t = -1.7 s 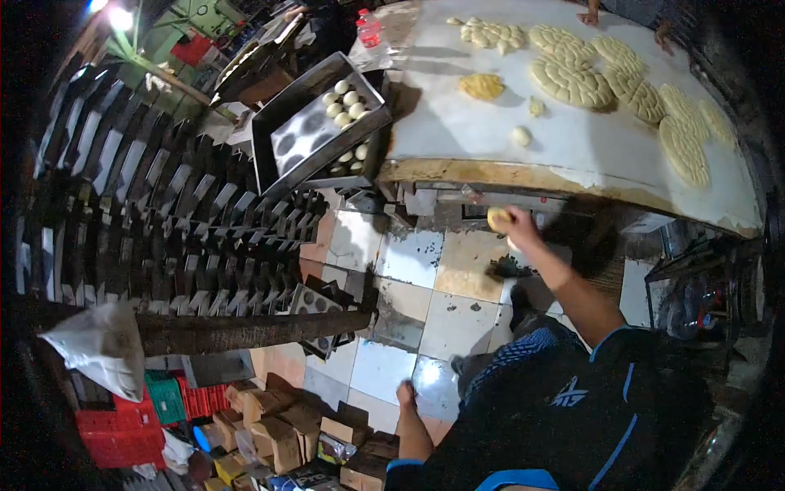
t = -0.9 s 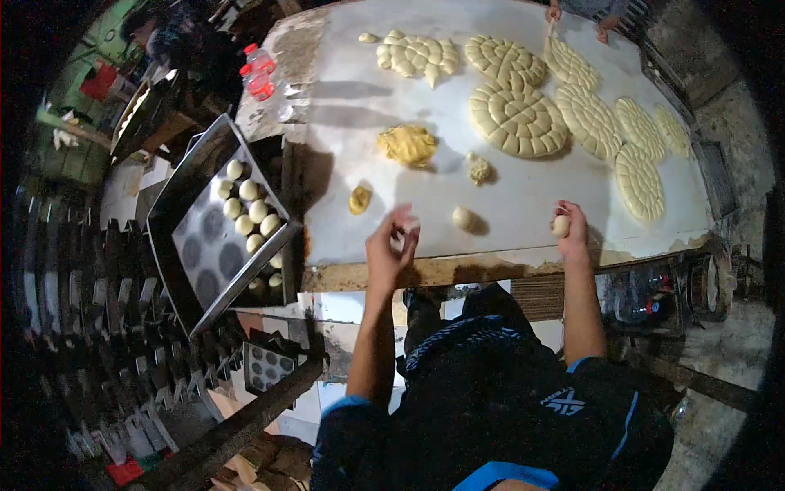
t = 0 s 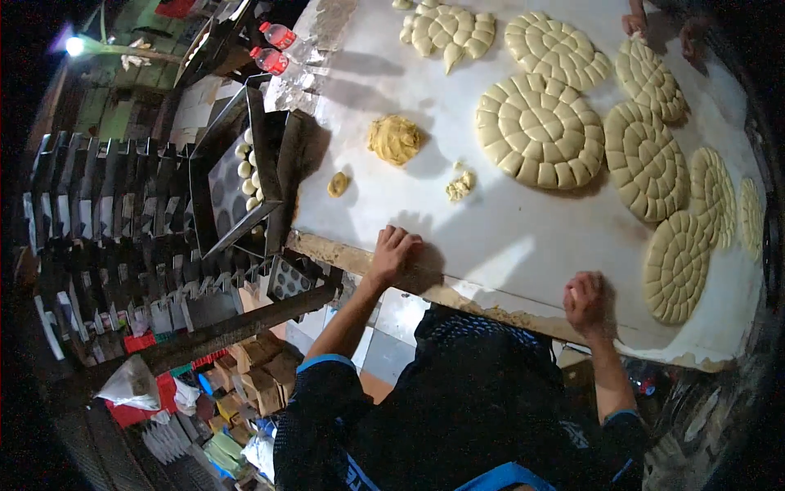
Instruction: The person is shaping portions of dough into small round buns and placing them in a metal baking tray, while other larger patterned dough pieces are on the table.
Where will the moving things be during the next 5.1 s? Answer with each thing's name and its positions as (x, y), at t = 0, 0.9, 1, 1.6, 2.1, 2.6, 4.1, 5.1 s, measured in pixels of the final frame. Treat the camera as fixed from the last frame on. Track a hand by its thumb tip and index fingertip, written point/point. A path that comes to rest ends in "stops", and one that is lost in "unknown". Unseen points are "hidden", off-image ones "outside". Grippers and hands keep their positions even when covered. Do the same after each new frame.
large yellow butter lump: (394, 139) (394, 139) (394, 139) (394, 139) (394, 139) (394, 139) (294, 396) outside
pale dough ball: (397, 249) (389, 240) (382, 207) (259, 154) (244, 110) (244, 110) hidden hidden
pale dough ball: (577, 295) (595, 263) (609, 240) (586, 252) (243, 124) (244, 123) hidden hidden
left hand: (418, 249)/(419, 237) (409, 243)/(407, 229) (397, 210)/(394, 202) (266, 157)/(260, 136) (223, 140)/(211, 124) (342, 223)/(322, 190) (313, 411)/(279, 414) outside
right hand: (573, 288)/(576, 284) (588, 251)/(591, 249) (602, 226)/(605, 225) (581, 229)/(578, 229) (249, 128)/(245, 119) (398, 128)/(421, 92) (303, 387)/(291, 380) outside

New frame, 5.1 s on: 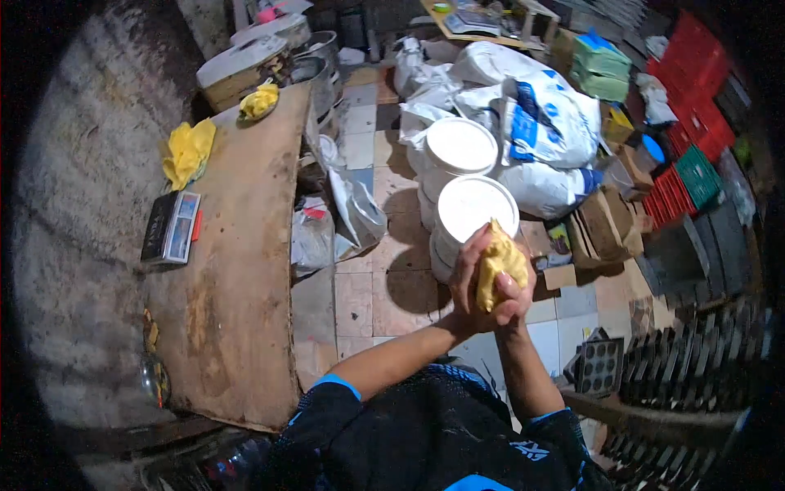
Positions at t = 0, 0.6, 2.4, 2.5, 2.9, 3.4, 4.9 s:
large yellow butter lump: (500, 268) (420, 171) hidden hidden hidden hidden hidden
left hand: (515, 302)/(484, 235) (329, 175)/(316, 167) (450, 346)/(455, 343) (457, 356)/(468, 354) (410, 441)/(413, 435) (494, 437)/(500, 427) unknown
right hand: (504, 276)/(502, 236) (433, 157)/(422, 160) (340, 252)/(340, 253) (329, 297)/(332, 298) (332, 407)/(333, 406) outside outside

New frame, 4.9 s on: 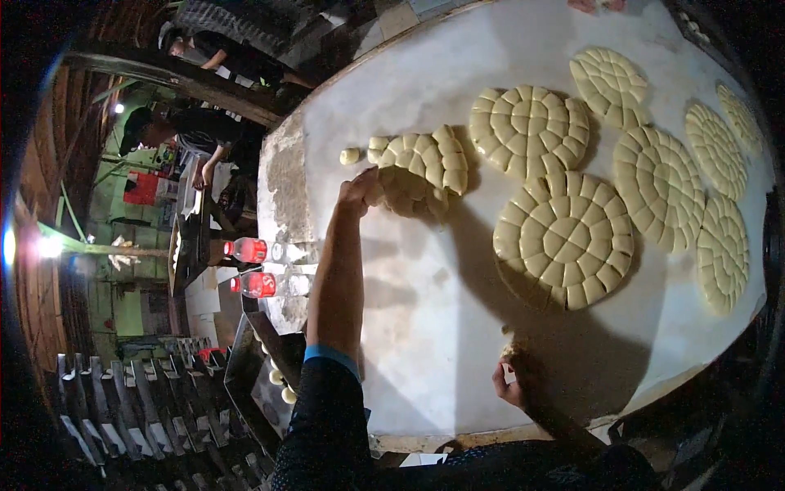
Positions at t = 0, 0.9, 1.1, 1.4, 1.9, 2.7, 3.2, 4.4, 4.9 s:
small oblong dough scrap: hidden hidden hidden (434, 427) (560, 367) (574, 341) (582, 343) stops
pale dough ball: hidden hidden hidden hidden (389, 260) (390, 385) (357, 480) (401, 399) (372, 371)
pale dough ball: hidden hidden hidden hidden hidden hidden (402, 474) (553, 362) (541, 348)
left hand: (354, 170)/(364, 171) (382, 348)/(384, 342) (394, 404)/(396, 394) (441, 437)/(426, 426) (396, 263)/(357, 236) (400, 383)/(399, 375) (373, 484)/(355, 477) (437, 390)/(434, 384) (400, 359)/(395, 352)
right hand: (502, 363)/(498, 364) (488, 337)/(491, 338) (462, 383)/(460, 370) (457, 415)/(450, 402) (565, 364)/(569, 362) (566, 338)/(576, 325) (395, 477)/(399, 469) (533, 374)/(536, 364) (528, 347)/(533, 340)

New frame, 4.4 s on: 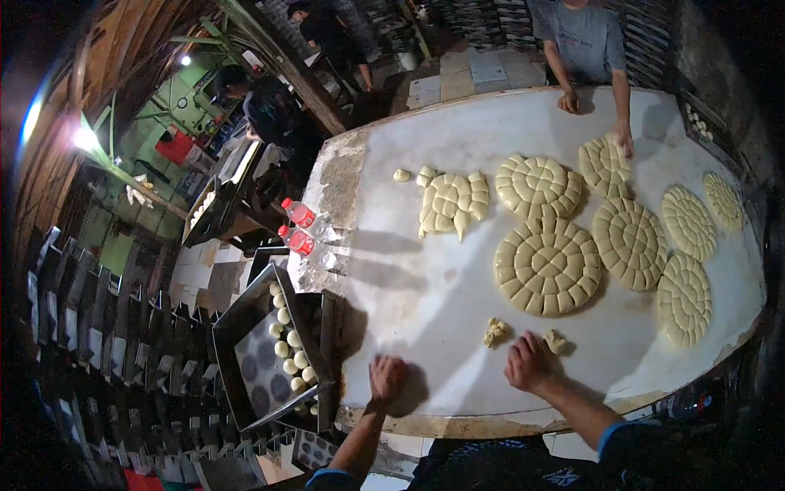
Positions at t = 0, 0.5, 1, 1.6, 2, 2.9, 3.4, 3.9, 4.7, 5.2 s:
ragged dough scrap: (495, 331) (495, 331) (492, 329) (435, 374) (467, 349) (446, 322) stops
pale dough ball: (388, 374) (372, 342) (399, 376) (424, 375) (463, 352) (388, 384) (393, 364) (361, 403) (265, 302) (265, 302)
pale dough ball: (527, 360) (520, 346) (510, 346) (466, 382) (523, 346) (526, 368) (533, 351) (550, 374) (271, 313) (271, 313)
left hand: (422, 374)/(420, 368) (400, 336)/(397, 331) (413, 373)/(411, 362) (441, 370)/(448, 366) (479, 353)/(475, 347) (405, 374)/(403, 369) (402, 366)/(401, 362) (370, 402)/(379, 386) (252, 322)/(238, 297) (403, 210)/(407, 223)
right hand: (510, 368)/(513, 358) (509, 344)/(514, 339) (486, 330)/(493, 325) (446, 368)/(455, 375) (514, 349)/(522, 352) (509, 374)/(512, 367) (513, 349)/(514, 343) (538, 363)/(540, 366) (323, 324)/(325, 322) (535, 370)/(538, 374)

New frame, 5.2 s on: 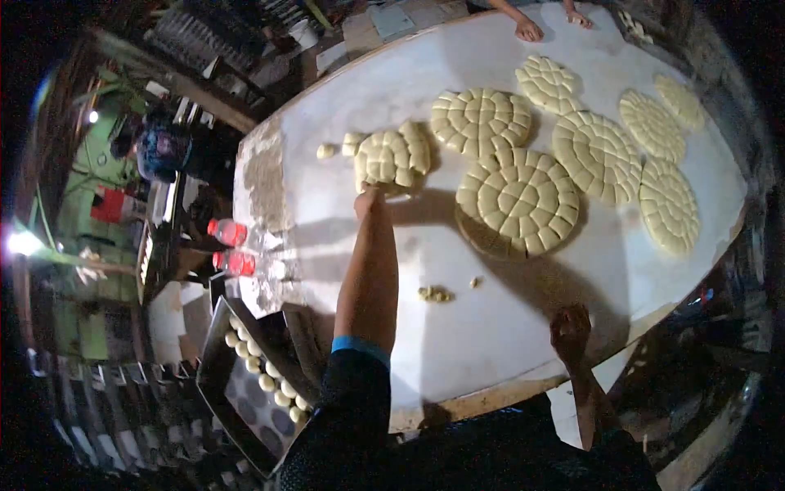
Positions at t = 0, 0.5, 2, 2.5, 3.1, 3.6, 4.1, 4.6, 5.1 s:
pale dough ball: (370, 190) (349, 195) (406, 383) (418, 385) (381, 326) (427, 376) (426, 374) (435, 336) (420, 337)
pale dough ball: hidden hidden (560, 352) (549, 333) (519, 287) (494, 347) (453, 358) (539, 336) (514, 344)
left hand: (365, 178)/(372, 191) (352, 185)/(352, 193) (418, 375)/(413, 375) (440, 358)/(434, 350) (392, 315)/(385, 313) (439, 368)/(442, 359) (435, 370)/(429, 362) (455, 330)/(437, 301) (429, 327)/(425, 323)
right hand: (552, 317)/(556, 320) (554, 318)/(557, 318) (545, 361)/(550, 352) (541, 345)/(540, 338) (501, 293)/(501, 286) (484, 335)/(479, 335) (431, 354)/(445, 355) (525, 339)/(528, 334) (503, 353)/(502, 347)

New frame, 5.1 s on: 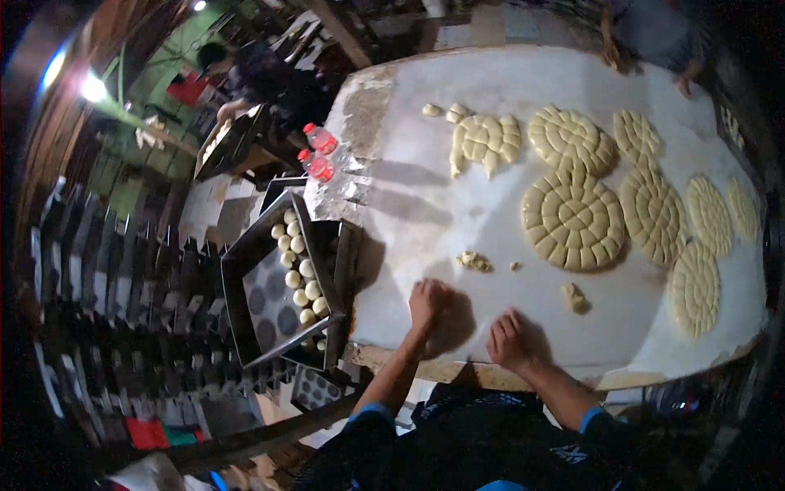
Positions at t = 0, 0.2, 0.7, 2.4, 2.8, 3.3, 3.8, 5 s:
pale dough ball: (430, 298) (394, 311) (404, 348) hidden (290, 298) stops
pale dough ball: (509, 338) (550, 314) (552, 320) hidden (294, 326) stops
pale dough ball: hidden hidden hidden (437, 146) (407, 251) (406, 326) (397, 307) (445, 283)
pale dough ball: hidden hidden hidden hidden hidden (482, 331) (559, 352) (521, 300)
left hand: (441, 292)/(440, 288) (410, 308)/(408, 300) (413, 347)/(418, 331) (448, 143)/(444, 149) (409, 248)/(406, 246) (417, 326)/(400, 310) (409, 309)/(405, 298) (452, 280)/(451, 269)
right hand: (497, 339)/(499, 333) (540, 307)/(542, 302) (539, 312)/(544, 314) (542, 322)/(544, 320) (519, 322)/(519, 321) (469, 333)/(491, 319) (538, 345)/(547, 334) (519, 293)/(524, 293)

